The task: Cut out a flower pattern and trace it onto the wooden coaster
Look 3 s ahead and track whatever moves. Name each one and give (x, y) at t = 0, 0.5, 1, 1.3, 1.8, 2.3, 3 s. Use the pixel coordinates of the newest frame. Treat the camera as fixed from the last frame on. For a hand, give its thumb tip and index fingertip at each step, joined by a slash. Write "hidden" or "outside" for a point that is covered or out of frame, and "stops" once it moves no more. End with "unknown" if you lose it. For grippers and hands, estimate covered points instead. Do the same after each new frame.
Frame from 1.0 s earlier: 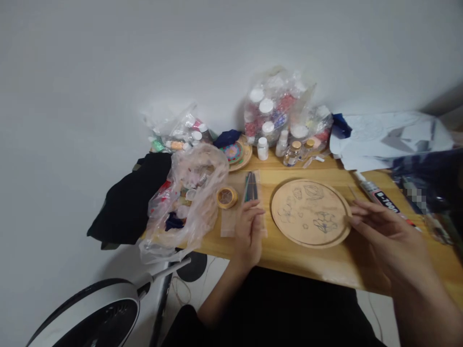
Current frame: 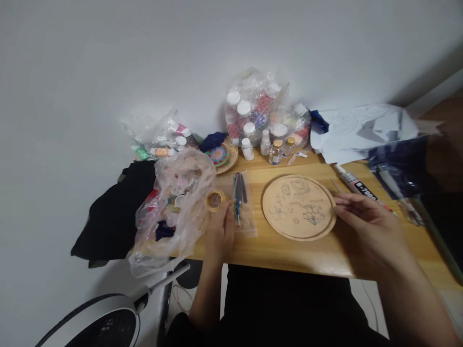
thin pinkish plastic bag of supplies: (174, 207) (174, 207) (174, 207) (174, 207) (167, 220) (168, 222) (177, 218)
left hand: (230, 210)/(235, 202) (244, 217)/(251, 207) (253, 221)/(260, 217) (248, 230)/(257, 211) (197, 163)/(193, 176) (189, 191)/(188, 199) (212, 174)/(216, 162)
right hand: (331, 207)/(336, 198) (332, 206)/(337, 199) (329, 206)/(329, 202) (328, 209)/(322, 201) (325, 211)/(317, 201) (320, 209)/(318, 203) (242, 168)/(239, 164)

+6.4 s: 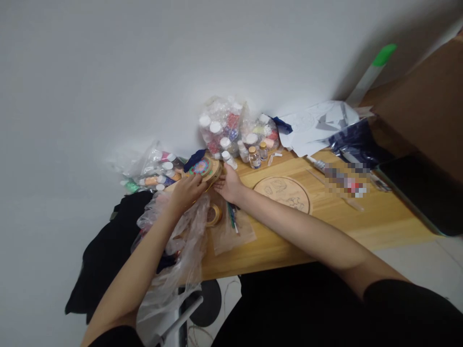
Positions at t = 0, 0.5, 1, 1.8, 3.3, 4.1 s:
left hand: (203, 184)/(202, 187) (203, 185)/(203, 186) (205, 186)/(204, 188) (203, 186)/(204, 190) (200, 180)/(195, 180) (204, 183)/(201, 172)

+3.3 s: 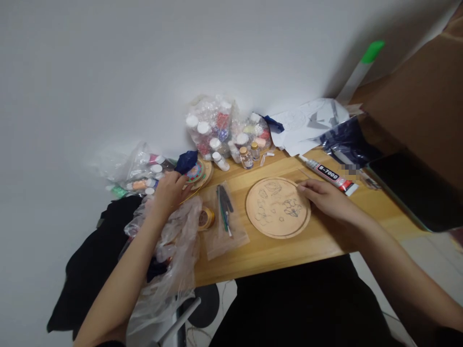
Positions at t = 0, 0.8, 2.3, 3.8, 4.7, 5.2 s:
spool of gold wire: (205, 219) (205, 219) (205, 219) (208, 214) (291, 160) hidden
left hand: (191, 183)/(187, 183) (196, 186)/(192, 175) (196, 188)/(194, 175) (197, 217)/(203, 212) (294, 187)/(285, 138) outside
right hand: (297, 187)/(295, 194) (295, 187)/(294, 194) (295, 187)/(292, 193) (295, 188)/(293, 193) (285, 155)/(283, 152) unknown

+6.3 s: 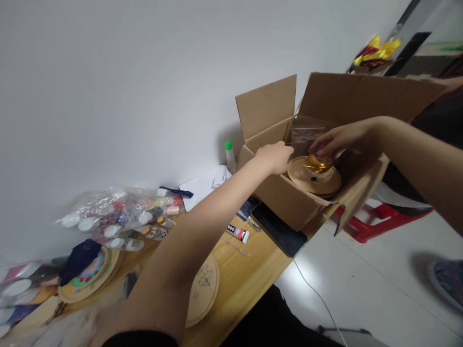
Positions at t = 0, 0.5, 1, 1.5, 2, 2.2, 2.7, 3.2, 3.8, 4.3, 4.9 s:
round wooden coaster with traced drawing: (202, 288) (202, 288) (202, 288) (195, 279) (184, 267) (190, 261) (182, 278) (158, 299) (138, 303) (142, 301) (144, 299)
stack of coasters with colorful painted top: (90, 275) (90, 275) (90, 275) (90, 275) (90, 275) (90, 275) (98, 266) (96, 266) (93, 267) (100, 264) (96, 266)
left hand: (281, 161)/(289, 155) (212, 208)/(218, 209) (151, 317)/(156, 303) (200, 323)/(169, 284) (175, 311)/(147, 279) (102, 291)/(92, 286) (93, 294)/(84, 290) (86, 293)/(76, 290) (77, 295)/(76, 290) (90, 293)/(87, 286) (82, 297)/(73, 297)

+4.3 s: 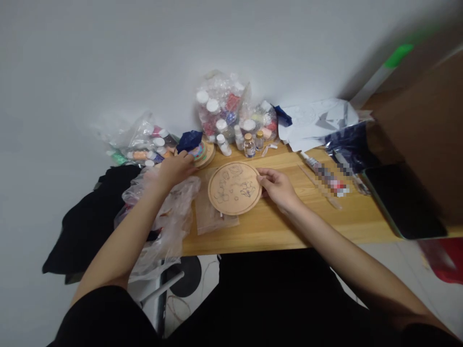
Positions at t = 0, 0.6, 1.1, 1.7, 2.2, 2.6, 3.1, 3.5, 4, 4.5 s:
round wooden coaster with traced drawing: (234, 188) (235, 188) (235, 189) (236, 188) (237, 187) (238, 188) (256, 187) (270, 188) stops
left hand: (193, 168)/(190, 162) (190, 167)/(185, 164) (191, 165)/(185, 164) (193, 169)/(185, 163) (194, 169)/(186, 164) (195, 169)/(185, 165) (182, 191)/(176, 186) (137, 224)/(129, 210) (174, 229)/(178, 229) (177, 228)/(180, 223)
right hand: (254, 176)/(253, 173) (255, 176)/(251, 173) (255, 177)/(252, 172) (258, 177)/(254, 172) (260, 176)/(254, 172) (260, 177)/(256, 173) (279, 174)/(275, 169) (289, 179)/(289, 173) (290, 183)/(292, 179) (289, 182)/(288, 180)

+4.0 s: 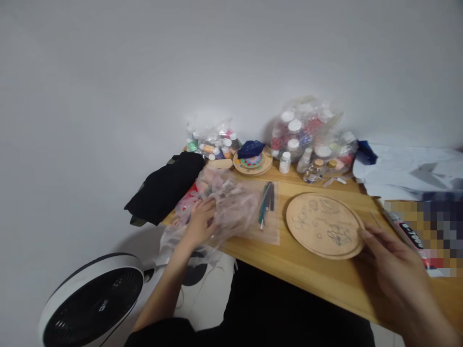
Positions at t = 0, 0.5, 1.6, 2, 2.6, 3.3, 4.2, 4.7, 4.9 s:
thin pinkish plastic bag of supplies: (211, 212) (214, 210) (221, 194) stops
left hand: (216, 219)/(218, 221) (217, 220)/(220, 216) (254, 173)/(256, 161) (253, 169)/(256, 158) (252, 169)/(256, 159) (405, 198)/(391, 187) (376, 219)/(390, 197) (305, 217)/(301, 199) (308, 216)/(304, 198)
right hand: (356, 228)/(357, 224) (354, 227)/(351, 224) (258, 167)/(256, 170) unknown

